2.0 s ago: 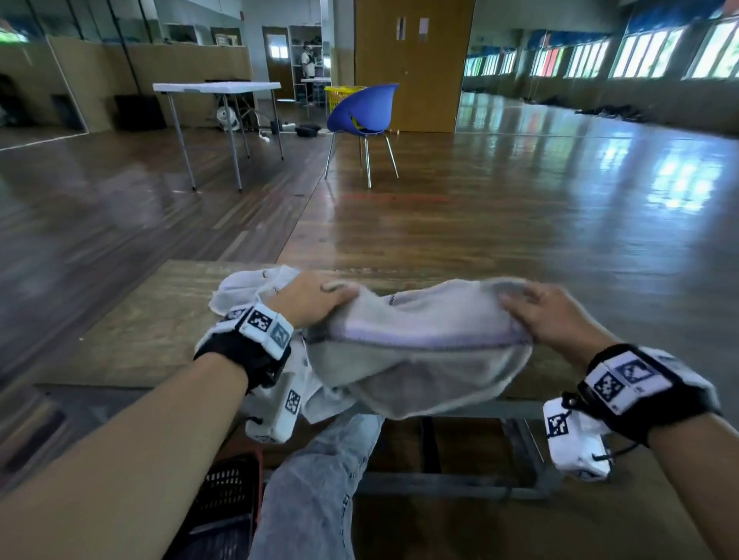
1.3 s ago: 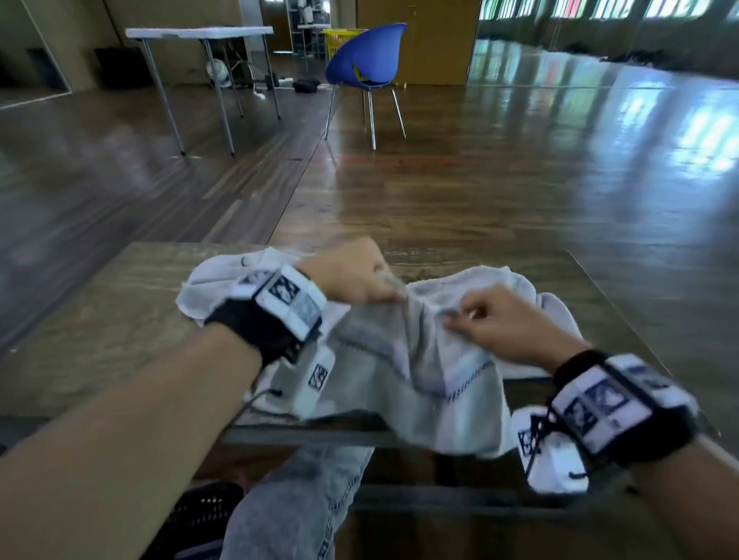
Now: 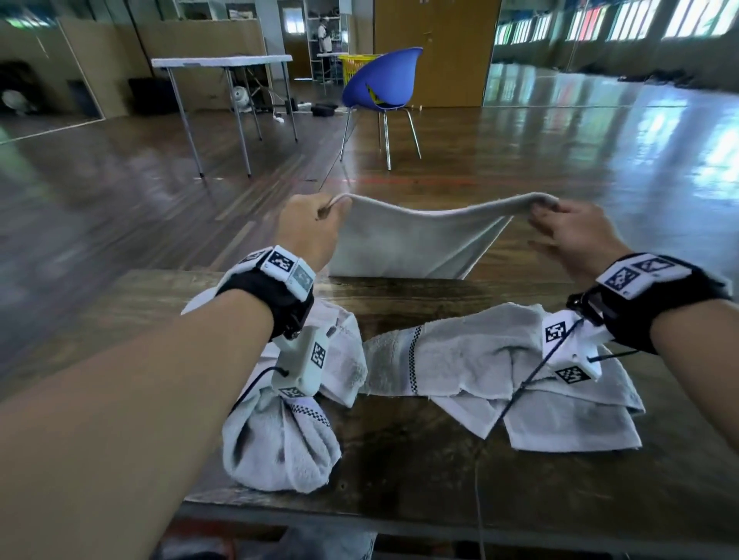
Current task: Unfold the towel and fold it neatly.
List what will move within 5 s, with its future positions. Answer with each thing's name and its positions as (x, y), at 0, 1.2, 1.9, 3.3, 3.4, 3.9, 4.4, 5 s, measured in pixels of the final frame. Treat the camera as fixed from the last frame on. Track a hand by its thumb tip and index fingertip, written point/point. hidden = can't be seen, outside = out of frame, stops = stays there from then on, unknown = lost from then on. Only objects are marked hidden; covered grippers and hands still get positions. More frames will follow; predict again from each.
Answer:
light grey towel with checkered stripe: (418, 240) outside (486, 394) (501, 462) (517, 481) (533, 452) (526, 436) (571, 477)
left hand: (344, 196)/(333, 226) (356, 501)/(247, 520) (389, 282)/(370, 296) (432, 402)/(420, 387) (503, 400)/(493, 379) (522, 346)/(523, 359) (514, 331)/(508, 338) (593, 393)/(578, 391)
right hand: (525, 203)/(520, 204) outside (585, 281)/(600, 304) (579, 412)/(579, 411) (571, 424)/(566, 419) (561, 385)/(564, 373) (538, 408)/(558, 406) (598, 399)/(616, 397)

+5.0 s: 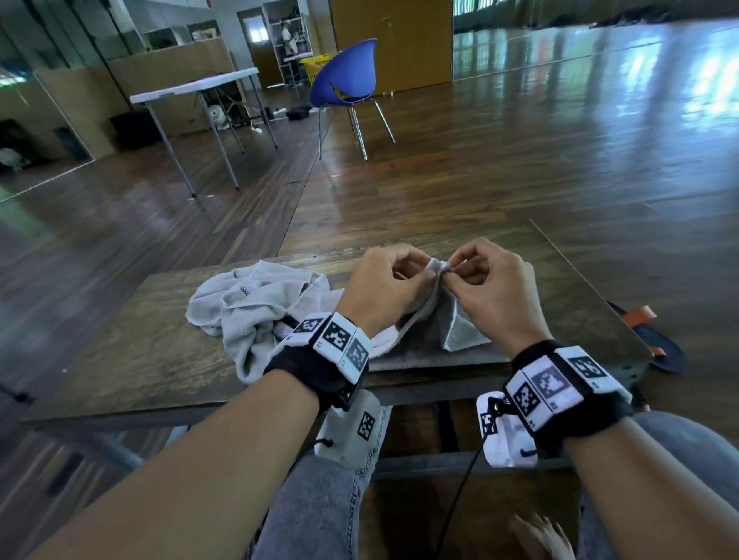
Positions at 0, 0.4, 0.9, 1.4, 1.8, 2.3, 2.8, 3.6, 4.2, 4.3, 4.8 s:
light grey towel with checkered stripe: (433, 321) (439, 324) (436, 326) (433, 327) (430, 308) (400, 277) (377, 199) (412, 329) (400, 212) (397, 208) (403, 312)
left hand: (435, 268)/(432, 270) (437, 271)/(441, 270) (428, 283)/(440, 276) (434, 284)/(426, 284) (376, 298)/(370, 304) (303, 222)/(290, 227) (255, 197)/(249, 185) (334, 298)/(328, 297) (296, 213)/(287, 194) (298, 232)/(292, 217) (332, 334)/(315, 352)
right hand: (445, 273)/(452, 268) (447, 278)/(447, 280) (442, 279)/(442, 271) (429, 275)/(427, 272) (469, 231)/(470, 221) (510, 157)/(513, 156) (545, 140)/(539, 133) (484, 285)/(485, 286) (505, 185)/(510, 168) (502, 212)/(504, 194) (483, 326)/(510, 346)

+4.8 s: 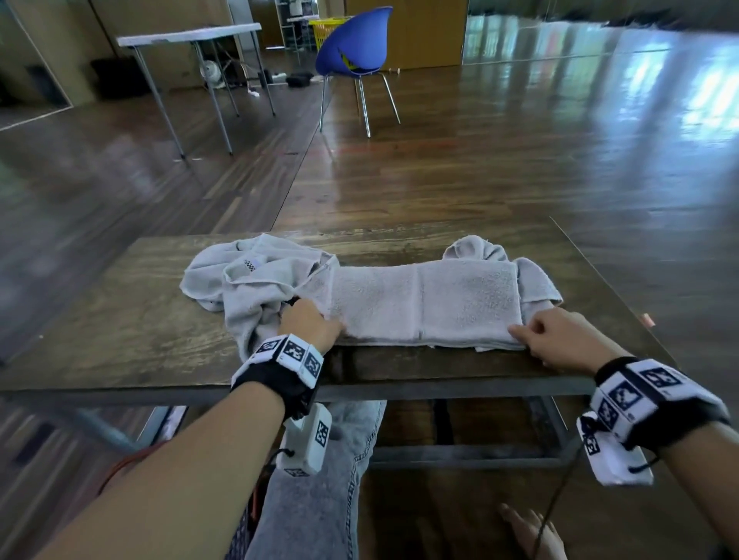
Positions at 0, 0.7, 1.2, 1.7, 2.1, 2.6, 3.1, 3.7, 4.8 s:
light grey towel with checkered stripe: (425, 304) (432, 302) (423, 301) (422, 305) (425, 310) (424, 307) (422, 309) (424, 307) (486, 304)
left hand: (345, 321)/(327, 339) (360, 302)/(356, 286) (430, 310)/(426, 280) (405, 309)/(393, 279) (389, 318)/(371, 288) (390, 320)/(371, 287) (390, 319)/(370, 286) (348, 312)/(331, 317) (495, 324)/(489, 307)
right hand: (508, 325)/(534, 348) (506, 306)/(518, 299) (434, 317)/(430, 280) (439, 326)/(464, 276) (446, 336)/(483, 285) (399, 325)/(409, 283) (428, 324)/(452, 275) (420, 321)/(428, 278) (518, 314)/(525, 297)

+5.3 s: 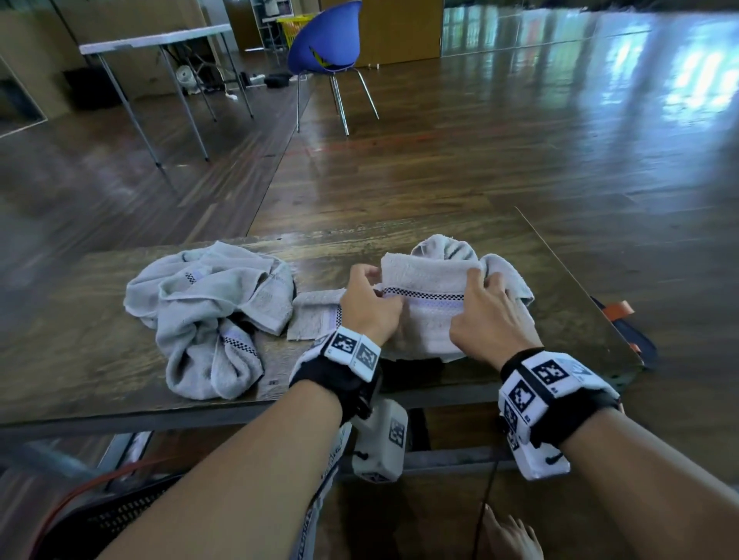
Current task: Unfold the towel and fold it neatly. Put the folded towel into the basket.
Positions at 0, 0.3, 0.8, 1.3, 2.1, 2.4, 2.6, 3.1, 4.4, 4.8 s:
light grey towel with checkered stripe: (427, 305) (404, 316) (403, 317) (406, 318) (401, 305) (341, 307) (244, 337) outside outside hidden
left hand: (400, 292)/(379, 270) (388, 308)/(373, 280) (394, 309)/(387, 279) (374, 308)/(353, 284) (388, 286)/(364, 277) (327, 296)/(314, 273) (223, 332)/(226, 315) (2, 558)/outside (91, 552)/(100, 551) (118, 388)/(129, 402)
right hand: (468, 319)/(470, 279) (419, 311)/(421, 278) (405, 316)/(421, 275) (416, 314)/(445, 274) (413, 272)/(441, 248) (366, 252)/(405, 228) (278, 308)/(334, 268) (43, 468)/(49, 400) (55, 519)/(59, 510) (116, 379)/(119, 378)

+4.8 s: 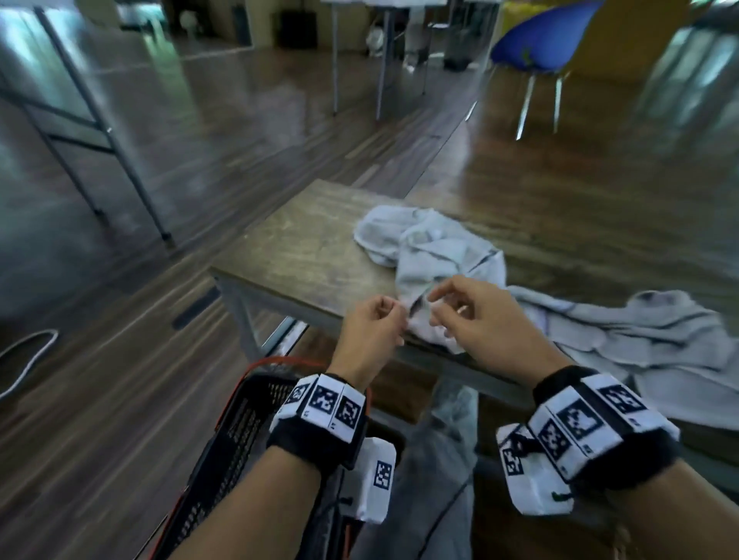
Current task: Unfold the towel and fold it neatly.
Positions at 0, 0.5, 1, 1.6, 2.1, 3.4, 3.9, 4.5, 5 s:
light grey towel with checkered stripe: (641, 346) (641, 346) (659, 342) (663, 298) (676, 285) (684, 328) (705, 294) (613, 314) (601, 319)
left hand: (402, 308)/(404, 322) (624, 355)/(618, 363) (581, 350)/(568, 358) (611, 264)/(642, 262) (648, 213)/(661, 199) (674, 261)/(685, 269) (621, 201)/(642, 194) (627, 236)/(620, 248) (578, 243)/(560, 250)
right hand: (432, 304)/(429, 303) (697, 356)/(690, 368) (655, 360)/(652, 358) (620, 301)/(688, 262) (724, 267)/(716, 222) (721, 262)/(730, 263) outside (715, 301)/(701, 285) (686, 300)/(688, 312)

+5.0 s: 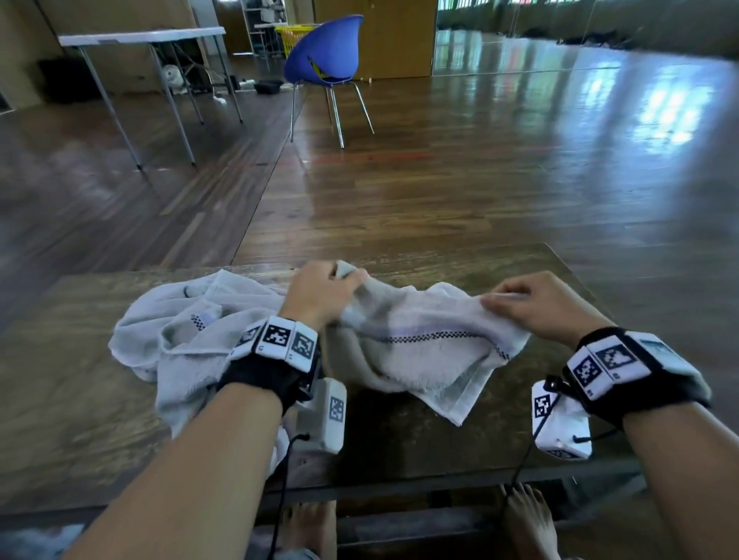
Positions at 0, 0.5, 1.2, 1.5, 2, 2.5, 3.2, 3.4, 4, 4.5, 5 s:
light grey towel with checkered stripe: (421, 341) (417, 289) (404, 216) (409, 238) (419, 274) (432, 330) (428, 381) (429, 373) (437, 372) (443, 388) (450, 357)
left hand: (361, 275)/(340, 294) (382, 280)/(379, 287) (332, 192)/(332, 189) (343, 215)/(346, 219) (324, 283)/(326, 291) (356, 371)/(351, 372) (337, 324)/(319, 317) (380, 326)/(377, 305) (357, 317)/(341, 321) (372, 452)/(330, 431) (389, 371)/(354, 339)
right hand: (477, 299)/(483, 311) (436, 271)/(446, 276) (484, 174)/(486, 175) (492, 233)/(485, 226) (521, 279)/(505, 278) (528, 332)/(527, 342) (465, 352)/(464, 360) (460, 344)/(452, 345) (487, 348)/(478, 334) (545, 428)/(608, 452) (546, 389)/(551, 371)

